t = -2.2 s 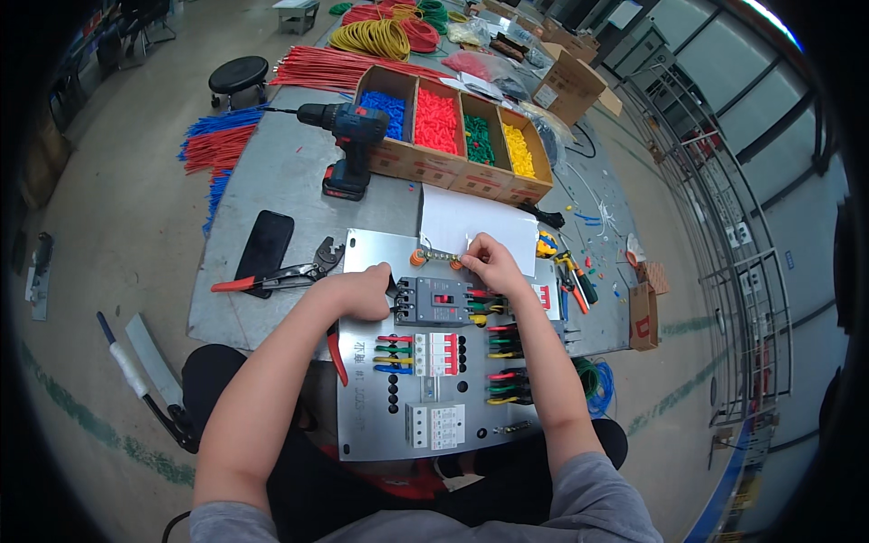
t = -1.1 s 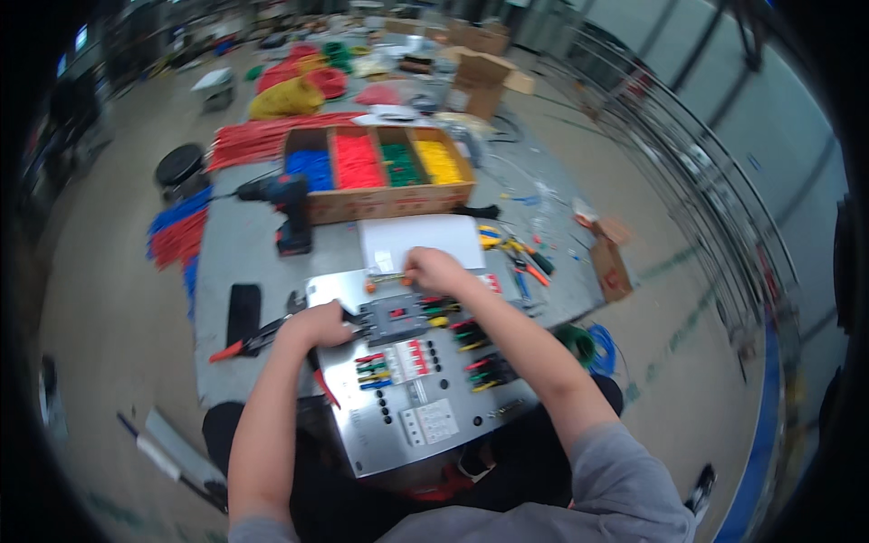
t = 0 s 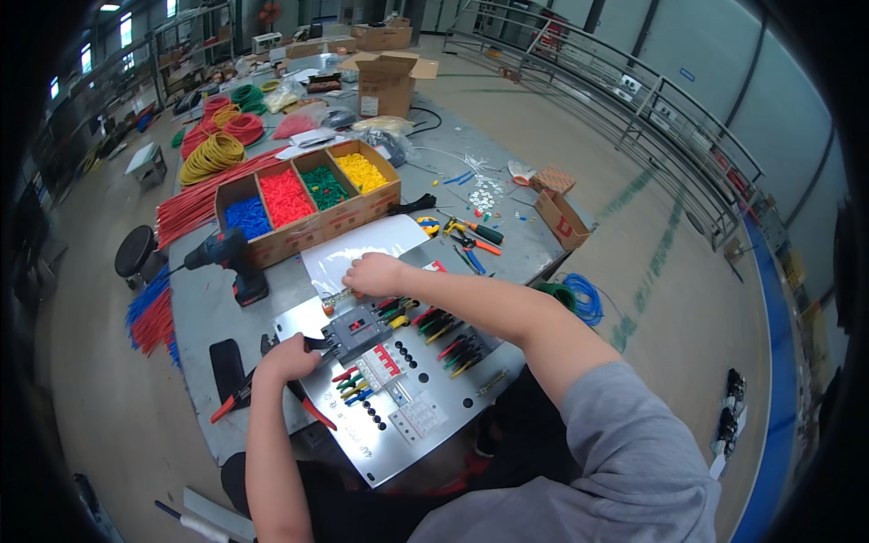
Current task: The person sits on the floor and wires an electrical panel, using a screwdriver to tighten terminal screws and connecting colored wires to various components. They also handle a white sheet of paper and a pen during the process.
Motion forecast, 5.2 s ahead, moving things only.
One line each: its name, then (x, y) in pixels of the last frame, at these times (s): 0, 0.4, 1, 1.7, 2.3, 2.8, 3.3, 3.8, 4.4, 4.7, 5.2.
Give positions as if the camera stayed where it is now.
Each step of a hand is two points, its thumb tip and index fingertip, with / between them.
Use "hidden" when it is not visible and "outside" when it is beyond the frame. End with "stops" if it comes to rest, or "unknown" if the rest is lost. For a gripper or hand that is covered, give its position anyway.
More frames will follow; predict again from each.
small silver wrench: hidden hidden (458, 259) (465, 257) (416, 265) (364, 273) (364, 282) (366, 275) (366, 277) (370, 280) (364, 272)
right hand: (359, 290)/(358, 284) (444, 230)/(449, 232) (461, 259)/(466, 256) (469, 265)/(477, 258) (417, 243)/(423, 241) (368, 265)/(373, 267) (372, 285)/(381, 286) (376, 268)/(376, 269) (373, 271)/(372, 272) (376, 280)/(384, 281) (367, 260)/(364, 263)

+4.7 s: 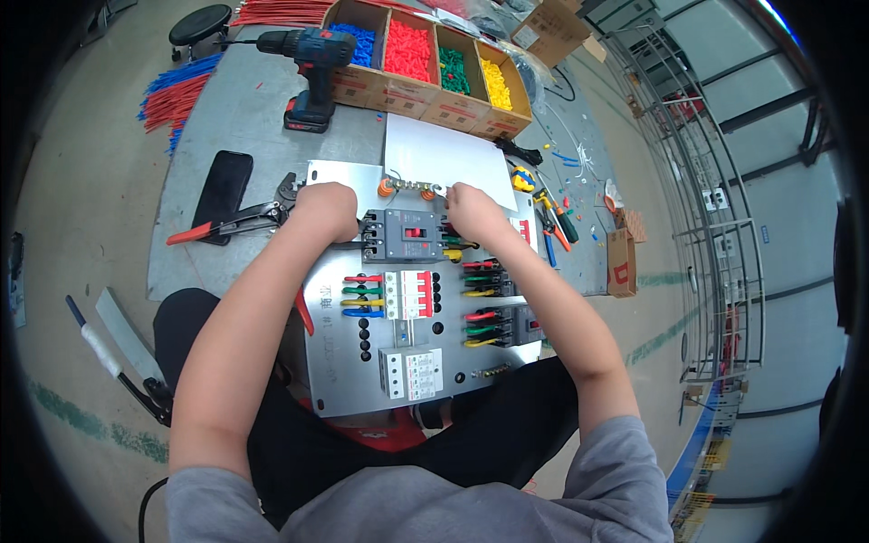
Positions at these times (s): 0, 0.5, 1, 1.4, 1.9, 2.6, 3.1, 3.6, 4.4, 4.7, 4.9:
right hand: (451, 196)/(456, 203) (456, 171)/(451, 171) (443, 170)/(443, 176) (445, 175)/(444, 176) (460, 191)/(461, 193) (449, 170)/(443, 174) (456, 201)/(456, 199) (457, 174)/(454, 177) (463, 187)/(460, 187) (458, 176)/(455, 178) (451, 174)/(451, 177)

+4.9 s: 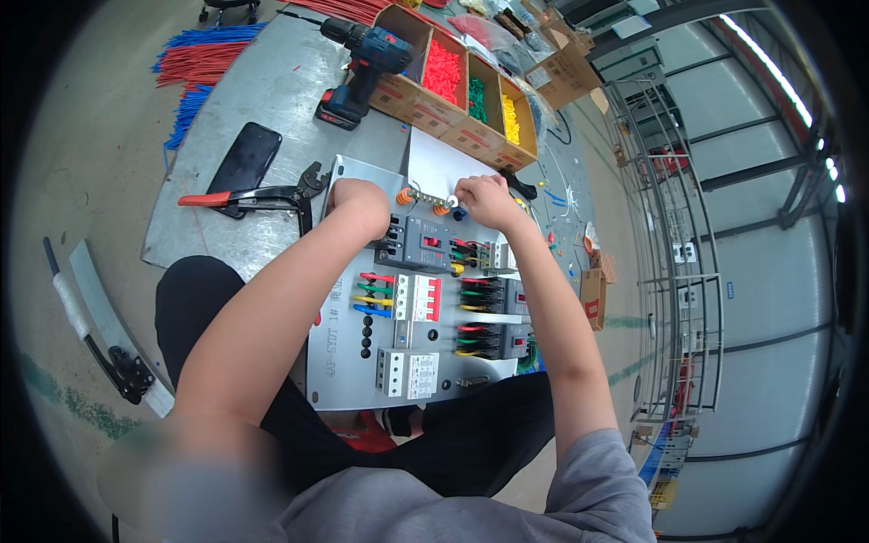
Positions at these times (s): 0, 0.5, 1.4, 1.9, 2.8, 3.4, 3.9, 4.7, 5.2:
right hand: (462, 194)/(460, 197) (460, 210)/(466, 208) (462, 219)/(463, 211) (465, 196)/(463, 198) (468, 198)/(463, 201) (465, 221)/(465, 223) (469, 212)/(464, 213) (470, 206)/(466, 202) (476, 209)/(473, 208)

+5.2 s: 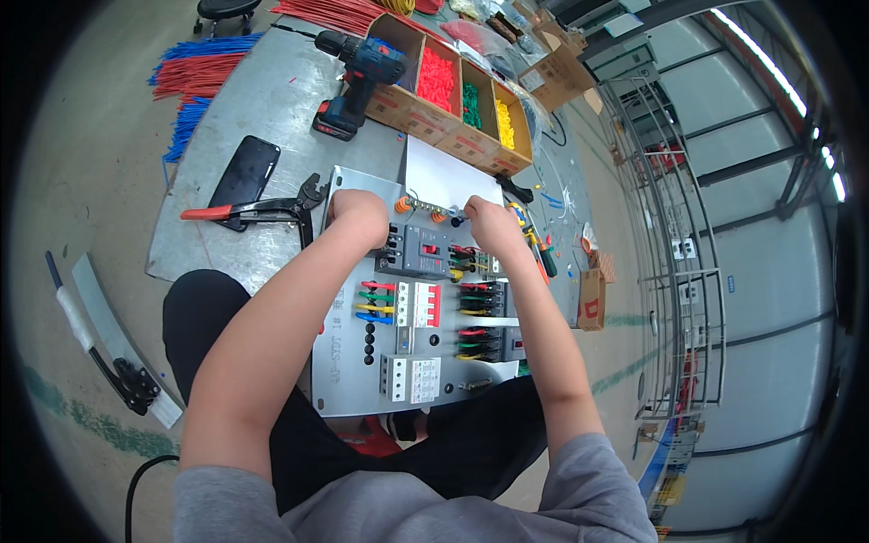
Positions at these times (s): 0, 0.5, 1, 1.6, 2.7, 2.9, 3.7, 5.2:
right hand: (474, 215)/(471, 214) (461, 221)/(462, 220) (464, 216)/(465, 219) (453, 226)/(453, 230) (457, 223)/(458, 226) (464, 214)/(465, 218) (455, 223)/(458, 228) (461, 208)/(461, 213)

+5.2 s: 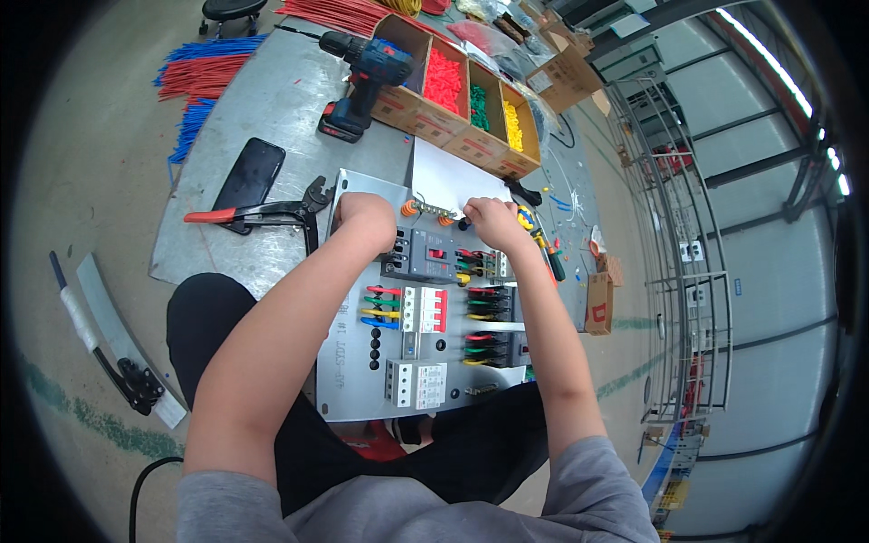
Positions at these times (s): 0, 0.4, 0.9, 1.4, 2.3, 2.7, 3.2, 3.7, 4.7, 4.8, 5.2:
glossy white sheet of paper: (459, 182) (459, 182) (459, 182) (459, 182) (459, 182) (459, 182) (458, 188) (462, 190) (478, 149) (474, 155) (473, 158)
small silver wrench: (463, 212) (459, 219) (462, 212) (461, 211) (464, 217) (483, 210) (468, 200) stops
left hand: (371, 241)/(367, 234) (372, 240)/(369, 233) (371, 240)/(367, 233) (370, 240)/(367, 234) (368, 241)/(365, 233) (368, 241)/(362, 231) (356, 239)/(349, 229) stops
right hand: (469, 210)/(469, 216) (459, 233)/(460, 233) (466, 212)/(468, 216) (470, 210)/(469, 211) (470, 211)/(470, 225) (466, 200)/(467, 216) (453, 204)/(451, 216) (457, 201)/(454, 216) stops

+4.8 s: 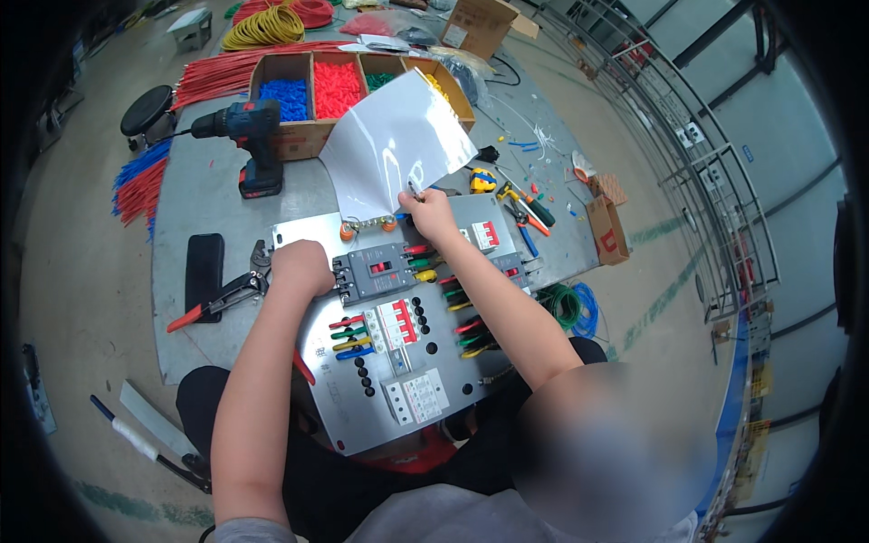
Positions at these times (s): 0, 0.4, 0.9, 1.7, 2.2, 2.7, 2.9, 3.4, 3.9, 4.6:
glossy white sheet of paper: (394, 147) (395, 149) (407, 152) (394, 172) (394, 172) (394, 172) (393, 177) (397, 178) (406, 170) (408, 158)
small silver wrench: (414, 193) (413, 193) (429, 212) (403, 218) (401, 216) (402, 181) (459, 163) (470, 157) (476, 142) (487, 158)
left hand: (316, 278)/(311, 273) (315, 279)/(309, 272) (320, 280)/(313, 273) (319, 280)/(313, 273) (321, 280)/(314, 273) (323, 281)/(317, 273) (320, 282)/(313, 276) (311, 282)/(305, 276) (331, 285)/(337, 253) (364, 293)/(346, 268)
right hand: (399, 194)/(406, 211) (397, 194)/(403, 208) (426, 217)/(436, 224) (405, 218)/(412, 219) (405, 214)/(410, 212) (400, 177)/(413, 174) (439, 170)/(468, 175) (462, 170)/(466, 173) (458, 141)/(461, 144) (471, 154)/(474, 156)

